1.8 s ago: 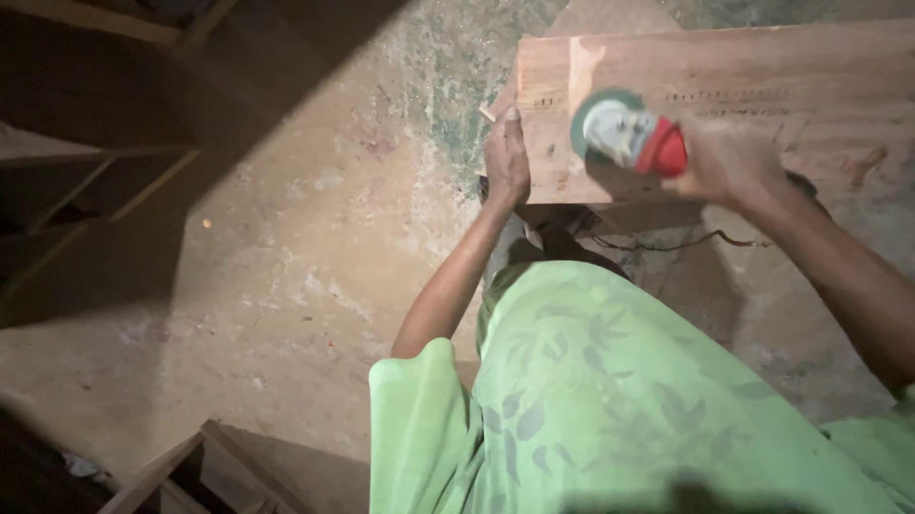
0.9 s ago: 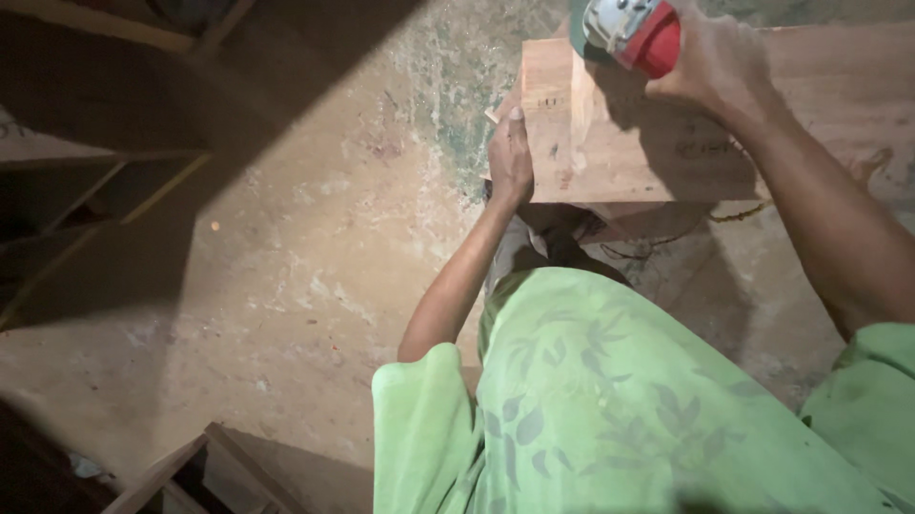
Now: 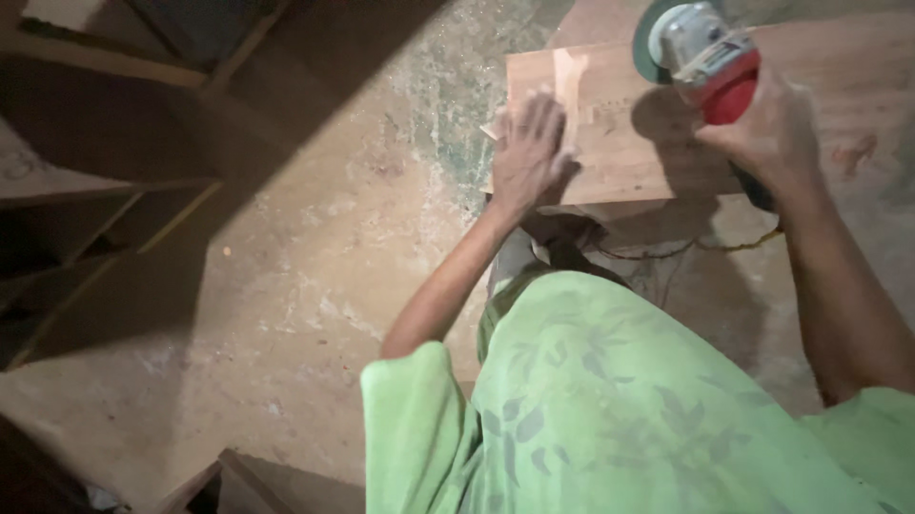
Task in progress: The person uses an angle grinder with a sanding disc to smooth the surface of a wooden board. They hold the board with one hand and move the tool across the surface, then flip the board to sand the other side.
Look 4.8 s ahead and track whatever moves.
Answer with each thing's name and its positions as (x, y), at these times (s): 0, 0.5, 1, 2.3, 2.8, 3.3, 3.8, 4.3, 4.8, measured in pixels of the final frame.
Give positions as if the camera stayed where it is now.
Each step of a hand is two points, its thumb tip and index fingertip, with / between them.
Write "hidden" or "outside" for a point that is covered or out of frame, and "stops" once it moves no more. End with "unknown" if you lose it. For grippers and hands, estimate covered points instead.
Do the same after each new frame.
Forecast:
red angle grinder with green sanding disc: (715, 69) (894, 203) (775, 182) (673, 50) outside outside (898, 307) (849, 371) (799, 377)
plywood drawer box: (708, 114) (719, 118) (690, 119) (666, 119) (711, 119) (678, 110) (672, 120) (652, 63) (667, 151)
left hand: (569, 144)/(546, 95) (594, 144)/(580, 77) (564, 180)/(554, 121) (491, 162)/(486, 147) (675, 52)/outside (672, 64)/(645, 39) (696, 32)/(656, 26) outside (771, 61)/(734, 61)
right hand: (704, 131)/(749, 74) (826, 234)/(882, 219) (742, 230)/(804, 194) (656, 107)/(705, 49) (851, 290)/(903, 291) (868, 328)/outside (839, 309)/(877, 311) (799, 360)/(831, 361) (758, 370)/(780, 367)

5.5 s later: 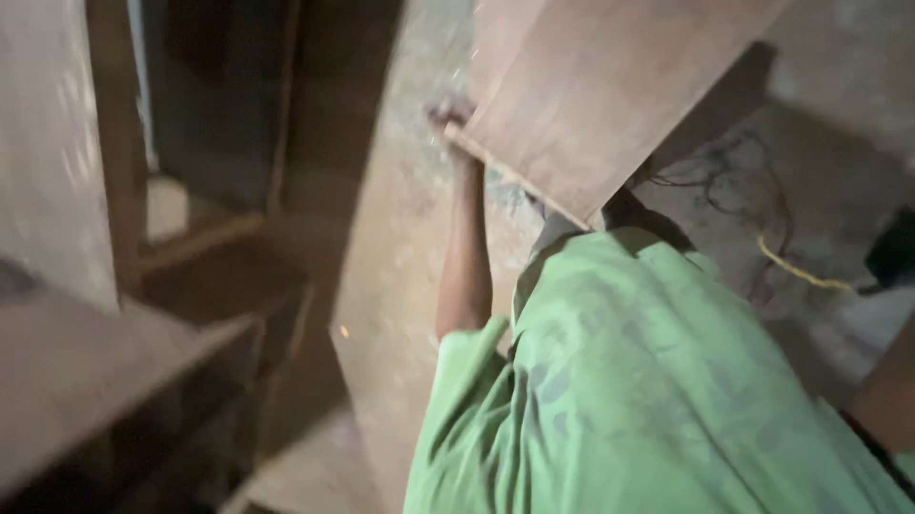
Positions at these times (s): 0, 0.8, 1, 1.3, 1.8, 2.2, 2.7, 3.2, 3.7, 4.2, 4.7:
red angle grinder with green sanding disc: (887, 182) (861, 113) (857, 112) (783, 138) (653, 181) (644, 176) (675, 164) (645, 162) (674, 159) (657, 158) (654, 155)
plywood drawer box: (608, 79) (602, 88) (609, 88) (642, 98) (657, 91) (656, 91) (663, 86) (672, 88) (681, 85) stops
left hand: (423, 105)/(446, 109) (589, 116)/(510, 91) (544, 113)/(496, 73) (545, 111)/(505, 70) (542, 97)/(518, 66) (545, 100)/(520, 64) (545, 98)/(519, 65) (550, 98)/(529, 65) stops
right hand: (855, 147)/(866, 143) (819, 164)/(856, 127) (812, 156)/(841, 122) (757, 199)/(794, 135) (683, 228)/(695, 163) (677, 224)/(687, 161) (696, 221)/(723, 153) (671, 217)/(688, 148) (699, 216)/(723, 147) (687, 215)/(701, 136) (681, 212)/(703, 143)

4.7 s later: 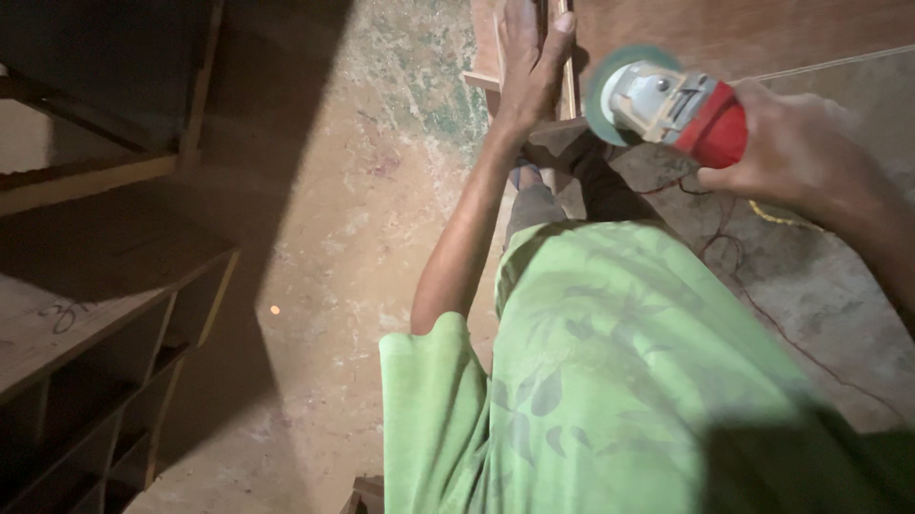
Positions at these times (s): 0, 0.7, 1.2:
red angle grinder with green sanding disc: (683, 113) (759, 123) (801, 123)
plywood drawer box: (722, 33) (681, 39) (684, 38)
left hand: (570, 31)/outside (547, 33)/outside (536, 43)/outside
right hand: (704, 181)/(739, 105) (756, 194)/(810, 134) (794, 187)/(840, 125)

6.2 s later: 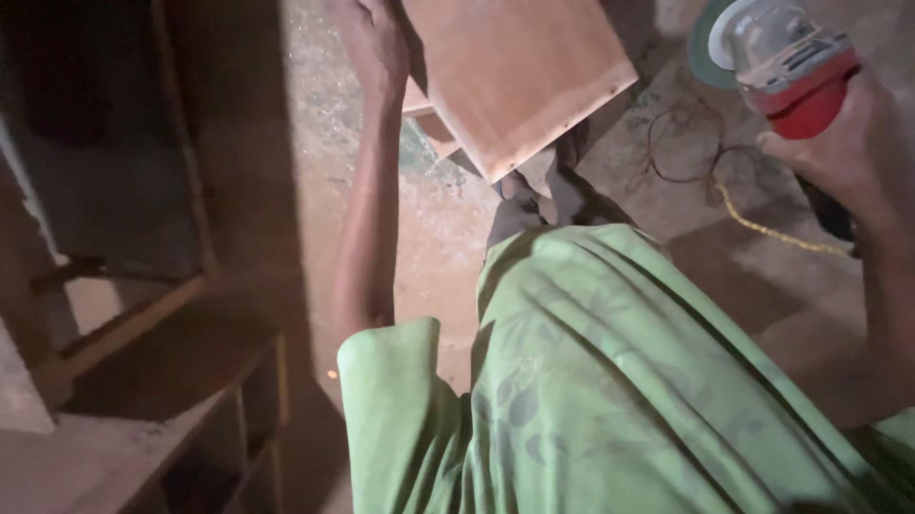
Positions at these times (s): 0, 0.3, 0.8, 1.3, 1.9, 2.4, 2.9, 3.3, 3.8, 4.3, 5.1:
red angle grinder with green sanding disc: (793, 74) (829, 100) (831, 93) (809, 129) (812, 74) (828, 54) (664, 144) (623, 156) (656, 135) (645, 142) (702, 111)
plywood drawer box: (508, 57) (465, 33) (426, 41) (390, 3) (504, 13) (507, 37) (573, 87) (596, 78) (584, 79) (578, 66) (560, 54)
left hand: outside (529, 160)/(524, 91) (560, 119)/(589, 65) outside (427, 49)/(448, 68) (492, 124)/(498, 134) (496, 61)/(499, 82) (517, 60)/(519, 73) (511, 53)/(513, 78) (505, 51)/(504, 52) (503, 61)/(503, 66)
right hand: (766, 143)/(823, 91) (780, 155)/(830, 106) (781, 158)/(803, 125) (755, 181)/(772, 154) (762, 159)/(782, 126) (772, 128)/(821, 65) (670, 191)/(704, 136) (643, 197)/(664, 145) (659, 188)/(695, 137) (654, 185)/(688, 136) (709, 162)/(754, 113)

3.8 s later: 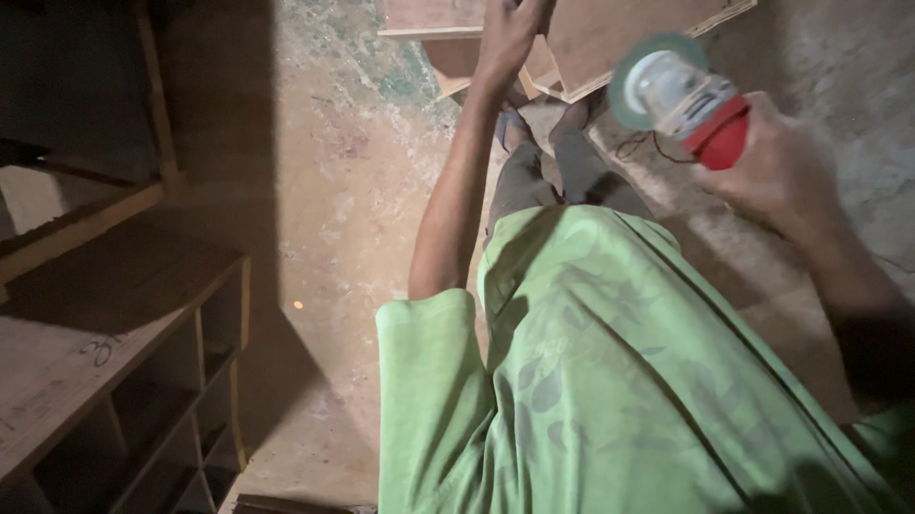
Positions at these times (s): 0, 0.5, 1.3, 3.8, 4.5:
red angle grinder with green sanding disc: (696, 109) (682, 115) (750, 88) (642, 47) outside
plywood drawer box: (622, 29) (622, 11) outside hidden outside
left hand: outside/(539, 15) outside outside unknown
right hand: (688, 170)/(738, 117) (683, 165)/(731, 115) (746, 147)/(805, 98) (653, 104)/(692, 45) (812, 72)/(881, 10)

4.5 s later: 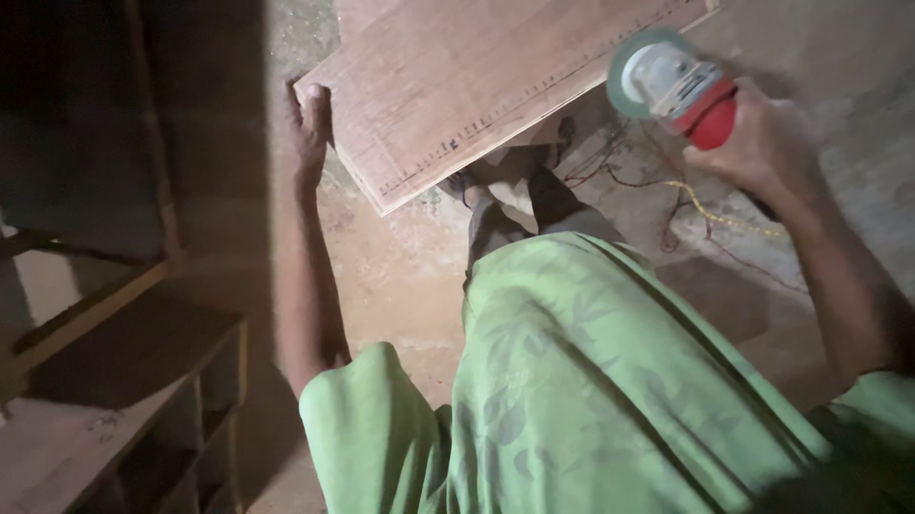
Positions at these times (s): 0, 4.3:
plywood drawer box: (493, 71) (477, 88)
left hand: (317, 91)/(313, 79) (440, 41)/(406, 31)
right hand: (686, 153)/(727, 104) (687, 178)/(727, 102)

